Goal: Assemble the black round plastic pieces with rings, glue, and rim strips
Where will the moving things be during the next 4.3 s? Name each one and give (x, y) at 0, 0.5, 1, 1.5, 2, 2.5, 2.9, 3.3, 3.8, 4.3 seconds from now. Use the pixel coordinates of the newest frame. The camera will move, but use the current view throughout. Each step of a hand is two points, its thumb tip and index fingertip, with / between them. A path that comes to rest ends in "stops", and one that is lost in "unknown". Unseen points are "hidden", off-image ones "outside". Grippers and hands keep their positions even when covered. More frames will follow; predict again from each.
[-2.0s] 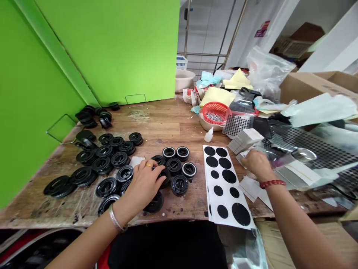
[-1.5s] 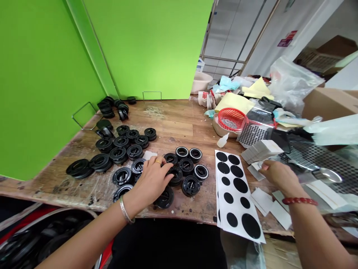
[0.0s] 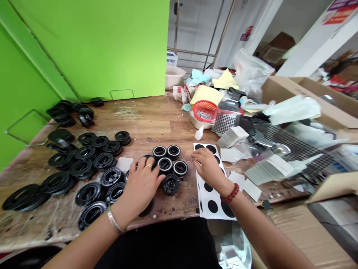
thin silver ring: hidden hidden hidden (209, 152) (191, 177) (171, 184) stops
left hand: (162, 174)/(160, 169) (165, 178)/(168, 171) (148, 171)/(151, 165) (149, 193)/(154, 185) (155, 195)/(160, 183) (161, 198)/(166, 186) (160, 197)/(165, 186) (163, 193)/(169, 183) (158, 190)/(164, 180) (131, 188)/(135, 176)
right hand: (195, 159)/(189, 158) (237, 171)/(233, 165) (232, 155)/(234, 154) (215, 158)/(211, 160) (200, 178)/(192, 179) (185, 190)/(173, 190) (199, 182)/(190, 178) (215, 179)/(215, 172) (234, 157)/(234, 154) (237, 154)/(234, 154)

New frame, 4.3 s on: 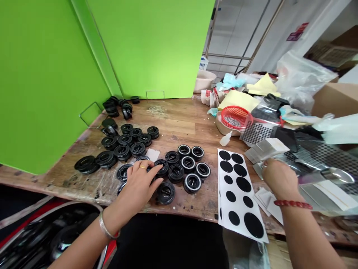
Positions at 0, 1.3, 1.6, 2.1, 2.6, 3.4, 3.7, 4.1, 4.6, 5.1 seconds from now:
thin silver ring: (263, 164) (171, 156) stops
thin silver ring: hidden hidden hidden hidden hidden hidden (266, 164) (185, 162) (175, 171) (176, 172)
left hand: (157, 177)/(161, 167) (163, 167)/(166, 158) (165, 167)/(166, 162) (164, 167)/(166, 162) (173, 184)/(178, 177) (164, 188)/(169, 183) (160, 187)/(164, 180) (166, 181)/(167, 168) (169, 182)/(170, 172) (165, 183)/(167, 171)
right hand: (268, 168)/(264, 167) (175, 157)/(172, 163) (181, 157)/(175, 159) (182, 160)/(179, 162) (248, 179)/(251, 183) (261, 169)/(265, 169) (272, 169)/(265, 168) (191, 170)/(185, 175) (186, 178)/(179, 177) (234, 166)/(232, 163)

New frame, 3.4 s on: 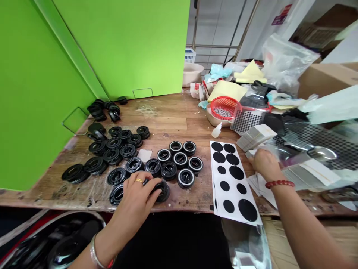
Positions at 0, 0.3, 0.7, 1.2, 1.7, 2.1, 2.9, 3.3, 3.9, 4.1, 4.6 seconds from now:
thin silver ring: hidden (256, 151) (175, 158) (167, 169) stops
thin silver ring: hidden hidden hidden hidden hidden hidden hidden (251, 153) (149, 162) (149, 164) (151, 166)
left hand: (156, 187)/(161, 181) (152, 186)/(156, 179) (158, 180)/(159, 167) (162, 180)/(162, 170) (156, 182)/(158, 169) (159, 181)/(161, 172) (144, 180)/(147, 172) (138, 183)/(140, 173) (139, 178)/(141, 165) (140, 177)/(143, 166) (144, 178)/(146, 171)
right hand: (252, 157)/(256, 156) (262, 155)/(256, 155) (180, 166)/(175, 172) (178, 174)/(171, 174) (226, 156)/(223, 154) (261, 170)/(253, 167) (250, 155)/(257, 156) (258, 157)/(254, 158) (152, 163)/(153, 172) (152, 168)/(153, 176) (162, 169)/(157, 170)

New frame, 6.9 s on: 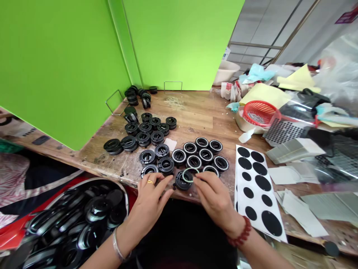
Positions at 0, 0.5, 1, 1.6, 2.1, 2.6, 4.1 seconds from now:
thin silver ring: (190, 175) (184, 179) stops
left hand: (167, 188)/(172, 176) (173, 189)/(180, 180) (169, 191)/(178, 181) (181, 184)/(185, 169) (179, 178)/(175, 179) (157, 173)/(158, 169) (158, 177)/(160, 168)
right hand: (201, 183)/(190, 181) (194, 186)/(184, 181) (194, 184)/(191, 181) (301, 183)/(294, 173) (295, 176)/(297, 177) (288, 176)/(286, 178) (174, 173)/(170, 173)

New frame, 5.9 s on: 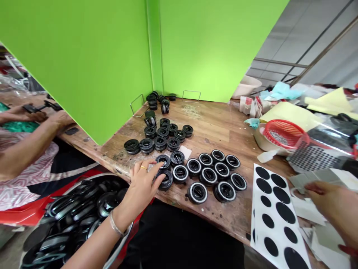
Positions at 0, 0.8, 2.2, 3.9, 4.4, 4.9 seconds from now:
left hand: (161, 173)/(163, 163) (171, 165)/(172, 159) (173, 167)/(172, 160) unknown

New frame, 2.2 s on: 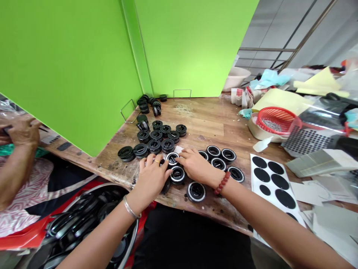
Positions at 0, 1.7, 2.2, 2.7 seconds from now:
right hand: (181, 164)/(178, 163) (329, 228)/(317, 216) (318, 194)/(318, 198) (311, 182)/(316, 191)

